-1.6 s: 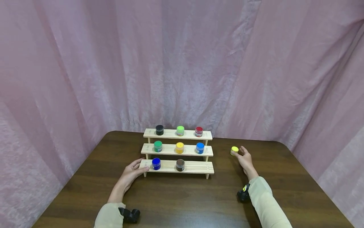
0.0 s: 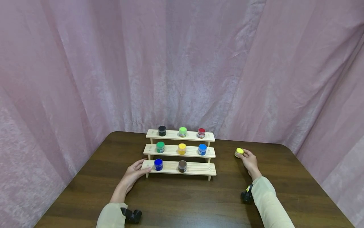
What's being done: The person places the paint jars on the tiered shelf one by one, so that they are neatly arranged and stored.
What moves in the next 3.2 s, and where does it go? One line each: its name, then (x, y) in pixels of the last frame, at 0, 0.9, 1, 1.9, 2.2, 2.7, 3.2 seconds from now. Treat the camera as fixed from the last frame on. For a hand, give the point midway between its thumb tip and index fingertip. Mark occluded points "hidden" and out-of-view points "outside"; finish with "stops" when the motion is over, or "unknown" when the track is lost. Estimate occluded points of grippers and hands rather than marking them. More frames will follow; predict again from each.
lemon-yellow paint jar: (239, 153) (238, 151) (237, 151) (228, 150) (223, 152) (214, 157) (206, 164)
right hand: (237, 151) (236, 149) (236, 149) (227, 148) (222, 150) (213, 155) (204, 162)

